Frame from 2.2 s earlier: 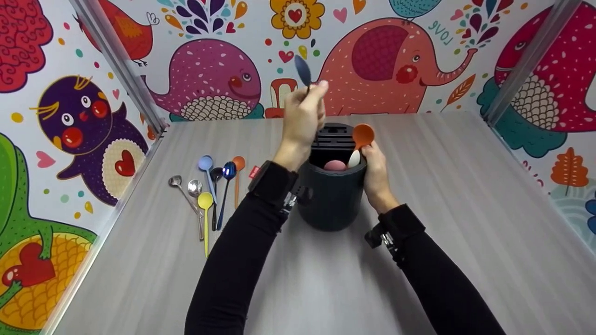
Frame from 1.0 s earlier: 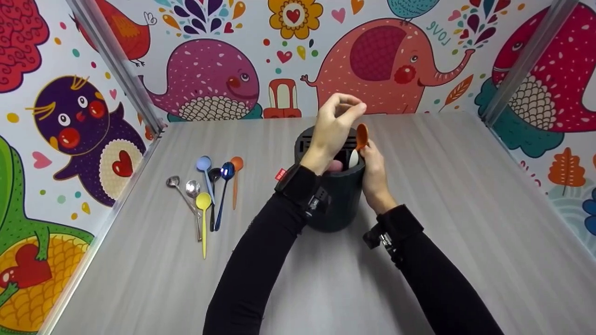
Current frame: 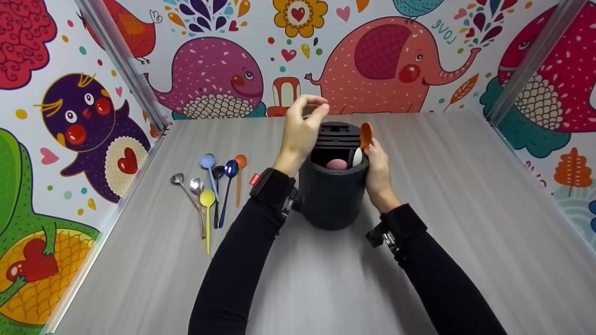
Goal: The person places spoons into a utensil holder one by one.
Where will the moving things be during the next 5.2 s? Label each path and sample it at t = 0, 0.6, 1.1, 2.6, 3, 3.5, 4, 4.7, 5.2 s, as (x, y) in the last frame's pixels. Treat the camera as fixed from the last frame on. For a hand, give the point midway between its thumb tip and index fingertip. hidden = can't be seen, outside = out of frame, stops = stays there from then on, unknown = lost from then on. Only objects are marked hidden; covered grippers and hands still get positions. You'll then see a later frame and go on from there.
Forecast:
yellow spoon: (208, 218) (208, 218) hidden (208, 223) (203, 185) (204, 176) (211, 161) (247, 124) (273, 103)
left hand: (327, 109) (271, 128) (235, 158) (207, 209) (206, 195) (204, 182) (215, 173) (260, 131) (287, 115)

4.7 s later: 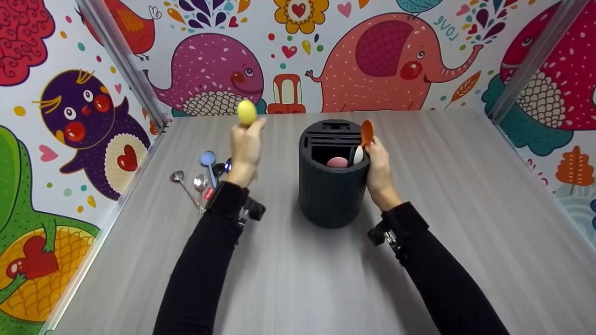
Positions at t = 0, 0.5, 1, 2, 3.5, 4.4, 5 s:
yellow spoon: (247, 121) (273, 100) (300, 85) (347, 95) (335, 152) stops
left hand: (260, 128) (287, 113) (316, 96) (361, 107) (312, 99) (247, 128) (215, 171)

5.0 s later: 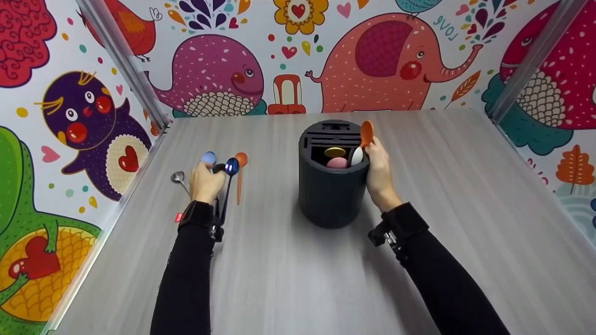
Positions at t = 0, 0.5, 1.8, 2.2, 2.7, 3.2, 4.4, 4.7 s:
light blue spoon: (209, 159) (211, 169) (209, 173) (217, 159) (244, 137) (262, 115) (322, 87) (342, 95)
left hand: (216, 171) (214, 186) (212, 189) (216, 175) (247, 152) (268, 132) (331, 104) (348, 110)

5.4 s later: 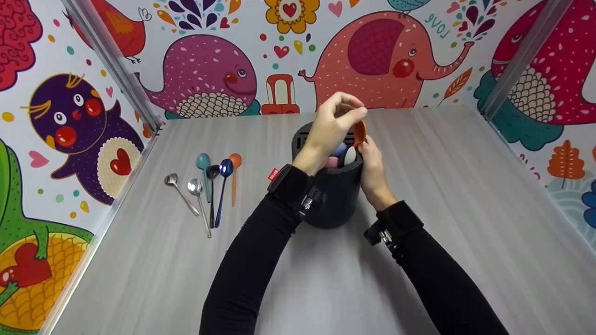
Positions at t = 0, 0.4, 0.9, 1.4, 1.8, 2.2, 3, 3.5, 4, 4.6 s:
large orange-brown spoon: (359, 135) (359, 135) (356, 125) (343, 138) (344, 133) (342, 133) (345, 130) (351, 130) stops
left hand: (363, 114) (361, 113) (365, 127) (351, 123) (348, 123) (344, 124) (347, 127) (335, 121) (286, 123) (230, 144)

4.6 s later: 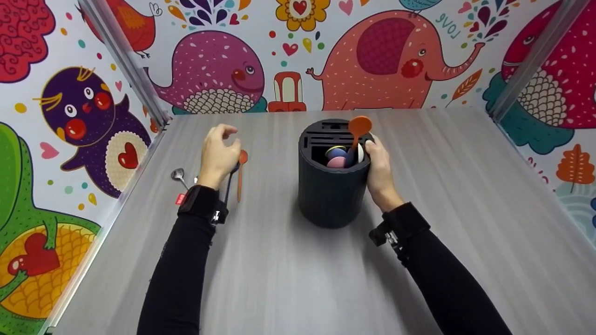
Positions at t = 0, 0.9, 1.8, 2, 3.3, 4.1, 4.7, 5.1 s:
shiny metallic blue spoon: (227, 189) (227, 189) (228, 172) (223, 171) (269, 106) (309, 83) (312, 114) (344, 135)
left hand: (237, 140) (223, 195) (233, 192) (233, 192) (274, 124) (314, 104) (330, 121) (330, 102)

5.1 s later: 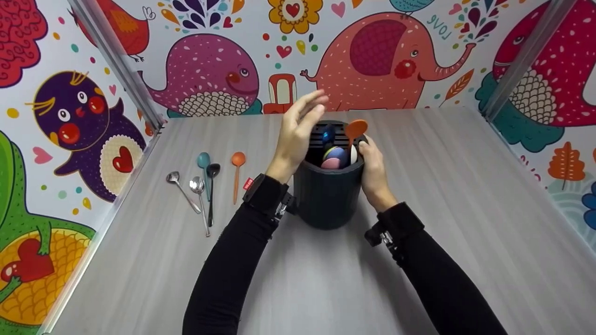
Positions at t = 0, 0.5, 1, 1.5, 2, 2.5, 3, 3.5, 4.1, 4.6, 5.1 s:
black spoon: (211, 191) (211, 191) (211, 191) (211, 191) (211, 191) (211, 191) (214, 183) (213, 181) (221, 174) (228, 160) (236, 144)
left hand: (323, 103) (290, 101) (271, 113) (240, 126) (214, 159) (212, 187) (209, 194) (209, 197) (215, 189) (228, 170) (240, 155)

